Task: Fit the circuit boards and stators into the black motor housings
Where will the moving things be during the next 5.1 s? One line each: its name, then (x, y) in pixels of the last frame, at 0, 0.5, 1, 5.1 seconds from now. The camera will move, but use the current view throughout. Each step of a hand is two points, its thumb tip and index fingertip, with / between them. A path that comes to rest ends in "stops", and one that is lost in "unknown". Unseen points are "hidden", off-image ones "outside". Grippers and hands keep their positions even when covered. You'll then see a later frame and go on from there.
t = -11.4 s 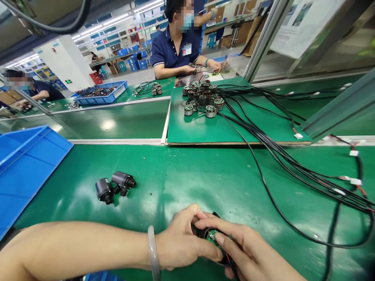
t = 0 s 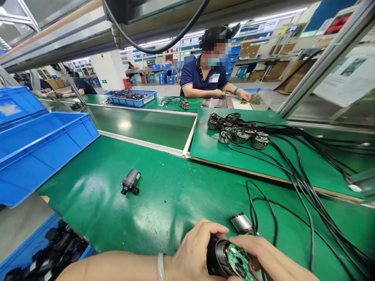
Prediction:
left hand: outside/(223, 231) outside/(223, 234) outside/(236, 276) outside

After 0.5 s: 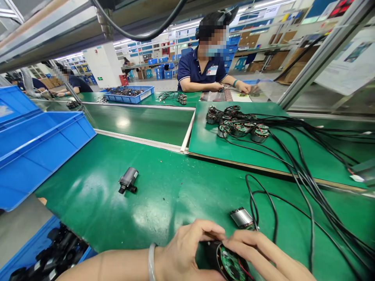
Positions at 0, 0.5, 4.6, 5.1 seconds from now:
left hand: outside/(222, 232) outside/(236, 274) outside (182, 231)/(189, 216)

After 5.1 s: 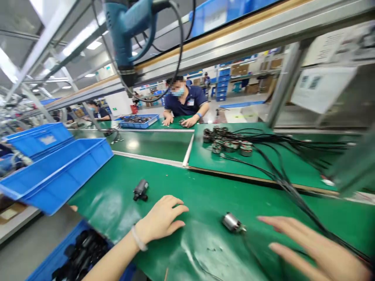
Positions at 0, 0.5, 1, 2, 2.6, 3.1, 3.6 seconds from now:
black motor housing: (141, 190) (146, 187) (197, 211) (215, 227) (210, 233) (216, 237) (221, 243)
stator with green circuit board and cable: (231, 222) (231, 222) (226, 236) (233, 220) (222, 237) (225, 237) (231, 250)
left hand: (184, 224)/(189, 213) (151, 192)/(142, 179) (205, 227)/(202, 205) (225, 256)/(223, 226) (212, 250)/(225, 234) (233, 269)/(230, 230) (240, 277)/(227, 233)

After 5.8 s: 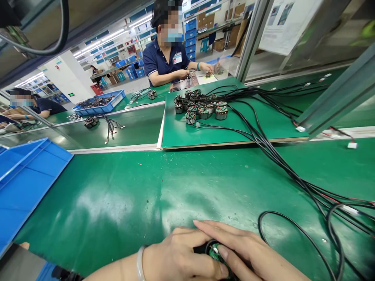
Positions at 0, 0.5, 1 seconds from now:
black motor housing: (206, 253) (211, 253) (224, 274)
stator with green circuit board and cable: (217, 253) (220, 254) (237, 277)
left hand: outside/(223, 276) (225, 266)/(211, 268) outside/(230, 261)

